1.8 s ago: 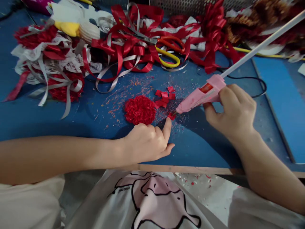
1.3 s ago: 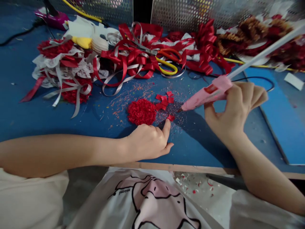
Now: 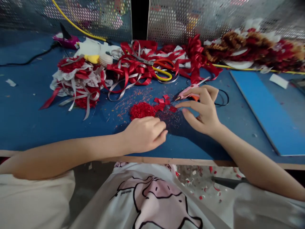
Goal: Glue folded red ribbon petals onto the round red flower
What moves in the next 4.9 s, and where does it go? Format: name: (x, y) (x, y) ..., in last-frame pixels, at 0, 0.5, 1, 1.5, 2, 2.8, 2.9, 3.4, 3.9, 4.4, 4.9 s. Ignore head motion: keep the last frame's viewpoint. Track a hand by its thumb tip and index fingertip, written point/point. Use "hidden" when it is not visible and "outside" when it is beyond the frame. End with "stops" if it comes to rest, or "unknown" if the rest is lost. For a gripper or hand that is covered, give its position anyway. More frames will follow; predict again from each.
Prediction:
small red ribbon petal: (173, 109) (168, 110) (173, 106) (176, 102) (176, 101) (181, 97) stops
left hand: (164, 129)/(160, 131) (157, 115)/(162, 112) (156, 114)/(156, 115) (138, 80)/(135, 93) (141, 87)/(132, 87) (164, 145)/(177, 153) (166, 146)/(175, 150) (150, 99)/(156, 91) (141, 91)/(135, 98) (154, 96)/(147, 99) (142, 95)/(143, 100)
right hand: (182, 108)/(175, 108) (179, 107)/(169, 107) (184, 104)/(175, 104) (188, 101)/(179, 100) (189, 100)/(179, 100) (194, 96)/(186, 94) (193, 96)/(185, 95) stops

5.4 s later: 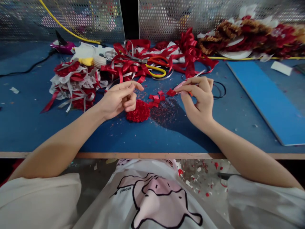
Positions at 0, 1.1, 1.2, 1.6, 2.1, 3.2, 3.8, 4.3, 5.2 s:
small red ribbon petal: (171, 93) (172, 92) (172, 92) (172, 93) (172, 92) (159, 109) (159, 110) (161, 111) (162, 110)
left hand: (137, 86)/(141, 91) (142, 128)/(154, 132) (140, 130)/(151, 133) (150, 116)/(157, 106) (158, 112)/(158, 113) (153, 108)/(154, 111) (152, 108)/(154, 112) (154, 110)/(154, 113) (158, 113)/(160, 111)
right hand: (183, 91)/(174, 92) (185, 90)/(175, 90) (185, 90)/(175, 91) (184, 91)/(174, 91) (183, 90)/(174, 91) (169, 108)/(160, 106) (171, 109)/(160, 107) (162, 110)/(160, 113) (164, 111)/(162, 112)

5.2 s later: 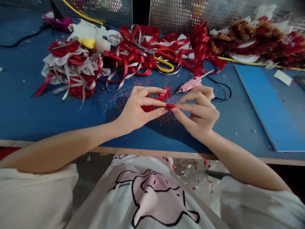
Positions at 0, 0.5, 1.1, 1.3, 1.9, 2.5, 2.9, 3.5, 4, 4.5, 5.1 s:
round red ribbon flower: (147, 107) (147, 107) (147, 107) (147, 107) (147, 107) (147, 107) (147, 107) (147, 107) (147, 107) (144, 107) (159, 113)
small red ribbon petal: (170, 106) (169, 107) (165, 107) (164, 107) (166, 106) (166, 107) (167, 108) (167, 111) (165, 107) (172, 103) (175, 100)
left hand: (165, 110)/(168, 107) (165, 109)/(166, 108) (161, 106)/(162, 109) (159, 107)/(162, 109) (162, 107)/(161, 110) (162, 108)/(162, 110) (165, 109)/(164, 110) (164, 112)/(163, 113) (162, 107)/(163, 109) (140, 107)/(139, 96) (154, 115)/(149, 104)
right hand: (173, 108)/(170, 108) (170, 108)/(171, 110) (167, 108)/(167, 109) (167, 108)/(167, 108) (167, 108)/(168, 108) (167, 110)/(169, 108) (168, 110)/(168, 109) (167, 111)/(168, 111) (167, 108)/(166, 109) (174, 103)/(174, 104) (178, 99)/(177, 100)

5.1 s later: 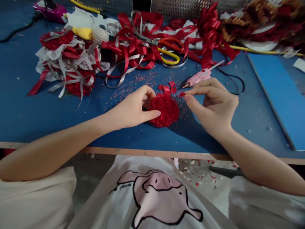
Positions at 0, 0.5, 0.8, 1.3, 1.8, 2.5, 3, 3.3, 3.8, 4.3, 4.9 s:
pink hot glue gun: (201, 76) (201, 76) (201, 76) (201, 76) (202, 78) (207, 75) (189, 94) (194, 103) (193, 112) (195, 103) (200, 82)
round red ribbon flower: (163, 111) (162, 105) (156, 113) stops
small red ribbon petal: (182, 95) (186, 94) (178, 101) (168, 112) (160, 121) (158, 126) (157, 128) (157, 129) (157, 130) (157, 130) (158, 127)
left hand: (158, 113)/(153, 101) (154, 109)/(163, 94) (150, 111)/(163, 96) (164, 113)/(165, 113) (156, 120)/(161, 124) (152, 124)/(156, 129) (151, 125)/(155, 132) (150, 125)/(155, 133) (151, 125)/(155, 132) (150, 126)/(155, 132) (152, 124)/(157, 130)
right hand: (186, 94)/(185, 95) (190, 96)/(188, 98) (183, 101)/(182, 104) (172, 113)/(167, 115) (199, 88)/(218, 76) (190, 93)/(205, 78) (182, 106)/(190, 91) (183, 111)/(193, 91) (191, 106)/(196, 98) (195, 104)/(193, 92) (192, 96)/(197, 87)

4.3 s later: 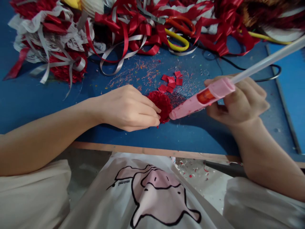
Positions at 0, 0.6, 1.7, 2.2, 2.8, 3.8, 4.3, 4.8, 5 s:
pink hot glue gun: (205, 99) (214, 72) (213, 67) stops
round red ribbon flower: (159, 107) (159, 107) (158, 107) (152, 116) (153, 118) (153, 119) (153, 118) (163, 103) (163, 104)
small red ribbon petal: (158, 127) (159, 124) (179, 104) (176, 106) (166, 115) (165, 119) hidden hidden hidden
left hand: (150, 122)/(155, 129) (153, 120)/(158, 126) (160, 104)/(172, 90) (155, 112)/(154, 104) (149, 135)/(159, 111) (150, 135)/(160, 111) (150, 135)/(160, 111) (163, 122)/(178, 85) (163, 121)/(180, 84)
right hand: (204, 99)/(204, 84) (201, 90)/(207, 80) (183, 106)/(182, 105) (180, 110)/(182, 105) (175, 123)/(169, 125) (177, 126)/(176, 134) (183, 119)/(180, 126) (175, 108)/(187, 100) (175, 106)/(187, 99)

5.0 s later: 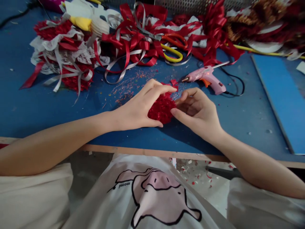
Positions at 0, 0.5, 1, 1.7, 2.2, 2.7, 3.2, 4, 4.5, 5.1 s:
round red ribbon flower: (161, 108) (162, 107) (129, 91) (132, 97) (129, 89) (129, 92) (122, 85) stops
small red ribbon petal: (160, 95) (160, 95) (160, 95) (160, 95) (160, 95) (160, 95) (160, 95) (160, 95) (157, 93) (167, 112)
left hand: (161, 123)/(175, 91) (167, 124)/(175, 91) (140, 79)/(144, 67) (135, 87)/(152, 75) (131, 77)/(143, 56) (132, 80)/(143, 71) (153, 98)/(155, 87) (154, 90)/(154, 94) (154, 89)/(154, 91) (163, 111)/(168, 108)
right hand: (172, 110)/(182, 104) (172, 109)/(180, 101) (212, 75)/(216, 70) (174, 96)/(167, 86) (158, 82)/(153, 87) (198, 52)/(198, 57) (281, 53)/(283, 46) (215, 88)/(220, 86) (215, 80)/(218, 75) (211, 85)/(212, 74)

